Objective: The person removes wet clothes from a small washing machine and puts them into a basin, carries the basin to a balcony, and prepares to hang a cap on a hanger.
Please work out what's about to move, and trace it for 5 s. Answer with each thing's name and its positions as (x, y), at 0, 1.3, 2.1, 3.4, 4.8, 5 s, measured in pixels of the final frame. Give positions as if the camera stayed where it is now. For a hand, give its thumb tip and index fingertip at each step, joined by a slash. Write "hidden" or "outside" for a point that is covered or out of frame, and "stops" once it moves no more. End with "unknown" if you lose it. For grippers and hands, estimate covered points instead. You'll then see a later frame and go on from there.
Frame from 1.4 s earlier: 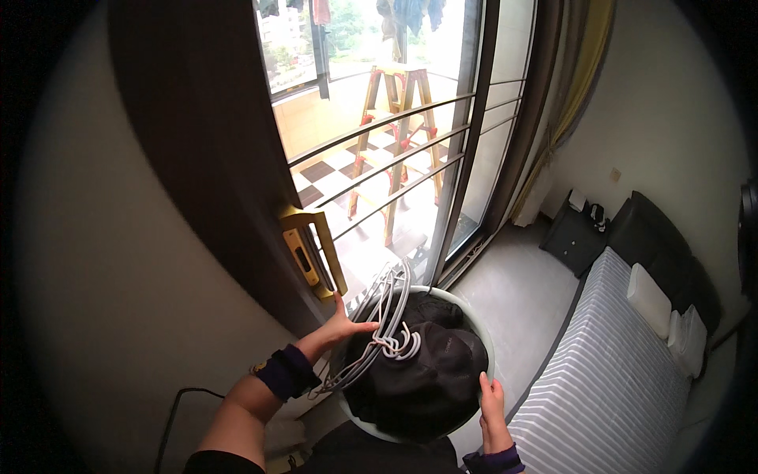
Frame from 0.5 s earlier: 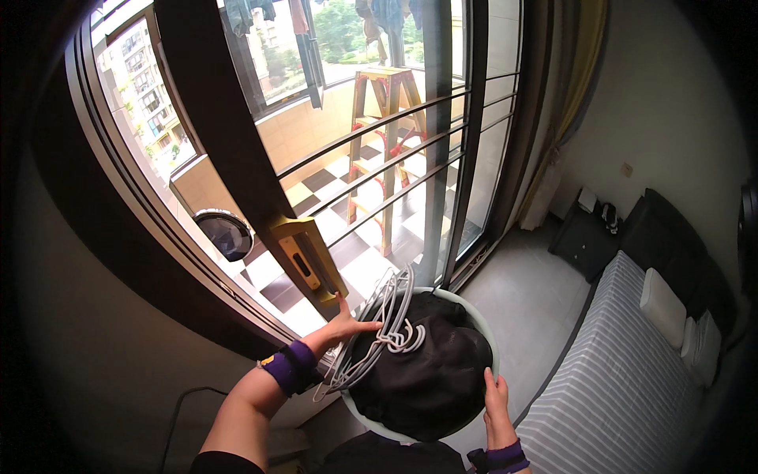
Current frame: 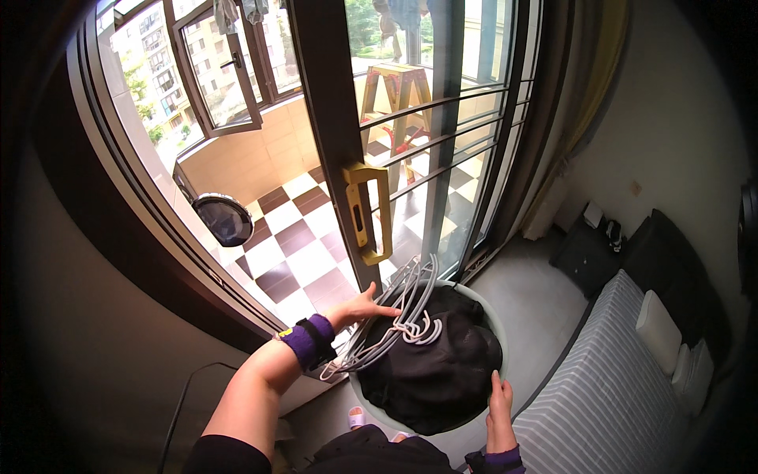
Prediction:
pale green basin of dark clothes: (426, 360) (360, 278) (292, 220) (173, 180) (149, 190) (149, 190)
bunch of grey hangers: (391, 318) (310, 250) (245, 202) (150, 186) (133, 198) (134, 203)
left hand: (400, 313)/(371, 288) (317, 252)/(316, 263) (247, 212)/(252, 224) (145, 186)/(152, 199) (139, 197)/(134, 206) (136, 203)/(135, 209)
right hand: (495, 373)/(491, 377) (401, 254)/(404, 259) (316, 193)/(322, 196) (178, 151)/(181, 155) (155, 176)/(154, 176) (153, 188)/(153, 189)

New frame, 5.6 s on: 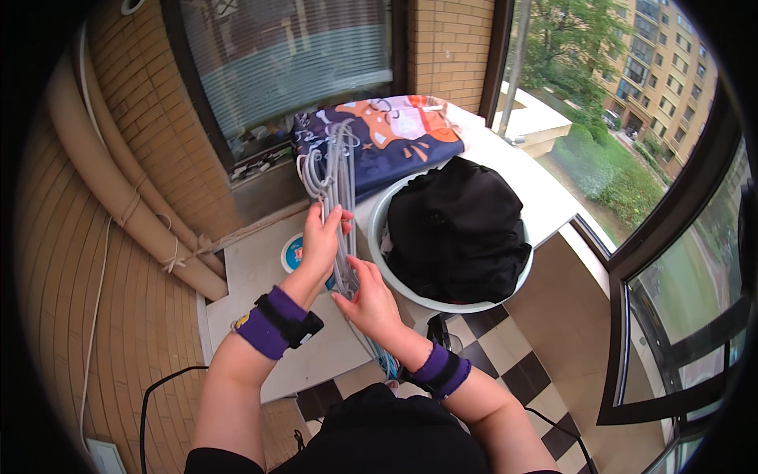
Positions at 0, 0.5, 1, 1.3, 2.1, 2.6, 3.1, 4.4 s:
bunch of grey hangers: (336, 204) (317, 331) (352, 328) stops
left hand: (339, 206)/(341, 205) (335, 340)/(333, 338) (366, 346)/(362, 340) (368, 341)/(364, 339) (316, 429)/(305, 425) outside unknown
right hand: (338, 296)/(353, 260) (353, 386)/(359, 371) (366, 385)/(374, 367) (385, 387)/(384, 367) (347, 426)/(342, 410) outside unknown

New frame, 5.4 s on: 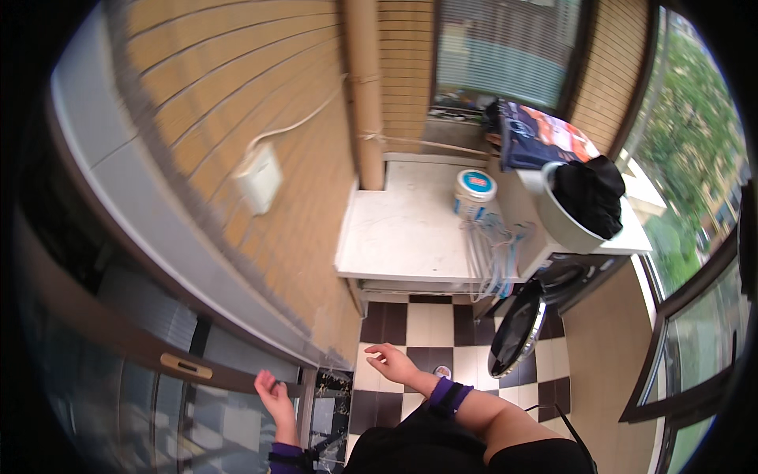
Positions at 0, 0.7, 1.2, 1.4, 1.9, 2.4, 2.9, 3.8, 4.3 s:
single grey wire hanger: hidden hidden hidden (473, 260) (479, 248) (562, 223) (604, 313) (636, 341) (636, 336)
plain black cap: (596, 184) (596, 184) (596, 184) (596, 184) (596, 184) (596, 184) (596, 184) (657, 247) (600, 320)
left hand: (281, 385)/(263, 371) (446, 301)/(448, 296) (482, 274)/(479, 274) (485, 263)/(482, 268) (479, 250)/(477, 255) (550, 234)/(555, 233) (590, 198)/(586, 185) (666, 221)/(662, 219) (611, 302)/(611, 304)
right hand: (369, 360)/(368, 352) (497, 293)/(497, 289) (483, 293)/(487, 288) (479, 290)/(486, 285) (473, 277)/(479, 275) (544, 248)/(551, 245) (595, 334)/(587, 336) (608, 342)/(620, 351) (611, 342)/(616, 347)

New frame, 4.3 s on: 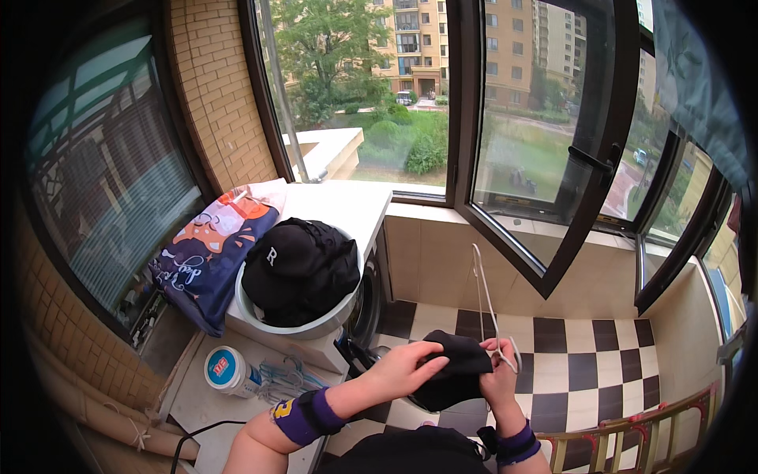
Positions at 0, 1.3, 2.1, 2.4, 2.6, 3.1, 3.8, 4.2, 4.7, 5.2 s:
single grey wire hanger: (491, 314) (457, 311) (428, 306) (430, 299) (429, 296) (428, 299) (463, 297) (469, 333) (466, 344) (459, 345)
plain black cap: (450, 370) (401, 335) (415, 366) (416, 374) (414, 374) (415, 381) (395, 371) (383, 369) (382, 382) (375, 393)
left hand: (442, 363)/(441, 352) (361, 333)/(378, 331) (380, 338)/(400, 341) (363, 385)/(407, 364) (358, 390)/(407, 372) (374, 376)/(404, 390) (392, 348)/(397, 348) (371, 345)/(379, 345) (373, 341)/(366, 348) (377, 360)/(372, 364)
right hand: (479, 353)/(490, 349) (440, 340)/(443, 327) (433, 325)/(428, 315) (429, 323)/(427, 305) (426, 310)/(428, 303) (423, 305)/(426, 314) (474, 304)/(459, 307) (495, 325)/(495, 343) (489, 337)/(493, 351) (483, 330)/(488, 344)

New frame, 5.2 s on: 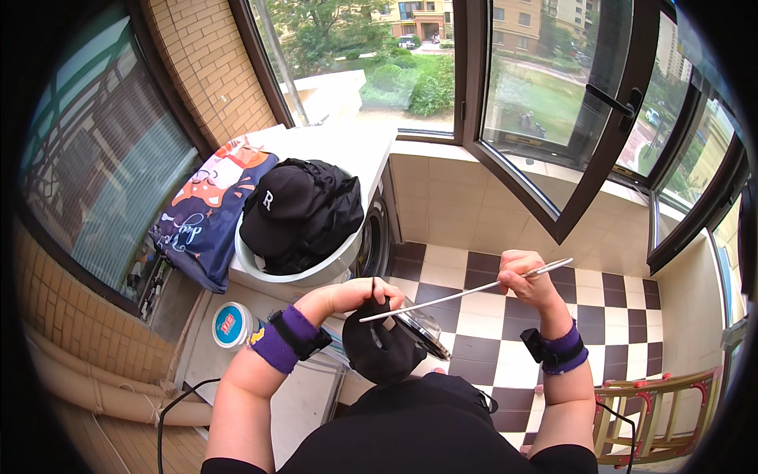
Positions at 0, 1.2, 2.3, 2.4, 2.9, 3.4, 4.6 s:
single grey wire hanger: (471, 290) (477, 276) (523, 266) (527, 265) (577, 216) (602, 162) (610, 178)
plain black cap: (381, 344) (425, 252) (475, 240) (481, 238) (523, 210) (548, 161) (553, 189)
black cap with white R: (278, 206) (278, 206) (355, 249) (401, 295) (500, 332) (565, 276) (557, 277)
left hand: (382, 308)/(378, 312) (307, 221)/(290, 196) (288, 230)/(297, 228) (355, 259)/(360, 259) (497, 310)/(495, 307) (552, 262)/(550, 262) (550, 268)/(548, 267)
right hand: (498, 274)/(503, 289) (494, 271)/(487, 287) (535, 247)/(525, 251) (544, 241)/(531, 245) (593, 185)/(580, 191) (611, 131)/(600, 140) (610, 144)/(614, 154)

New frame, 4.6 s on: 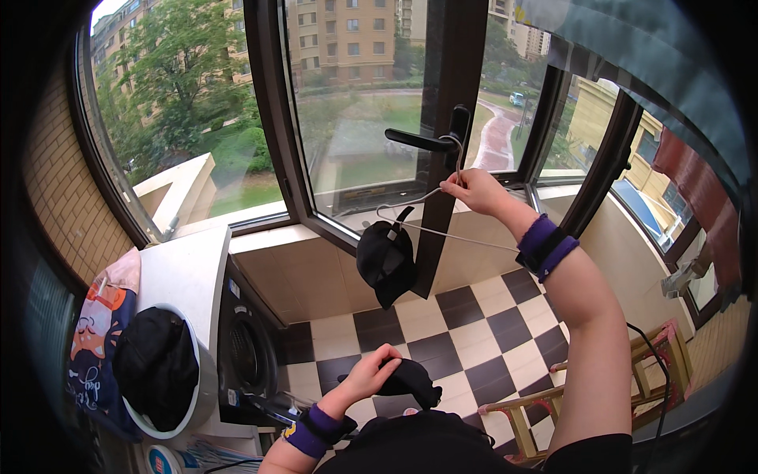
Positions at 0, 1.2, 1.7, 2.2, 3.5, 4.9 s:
single grey wire hanger: (456, 219) (480, 213) stops
plain black cap: (386, 262) (406, 277) stops
black cap with white R: (403, 380) (375, 328) (384, 349) (393, 372) (383, 352) (387, 351)
left hand: (399, 362)/(398, 360) (361, 340)/(362, 336) (359, 341)/(353, 308) (371, 375)/(378, 363) (349, 324)/(366, 312) (344, 321)/(366, 318)
right hand: (443, 186)/(453, 192) (405, 317)/(387, 324) (410, 344)/(395, 347) (409, 356)/(404, 353) (422, 331)/(410, 327) (434, 330)/(400, 321)

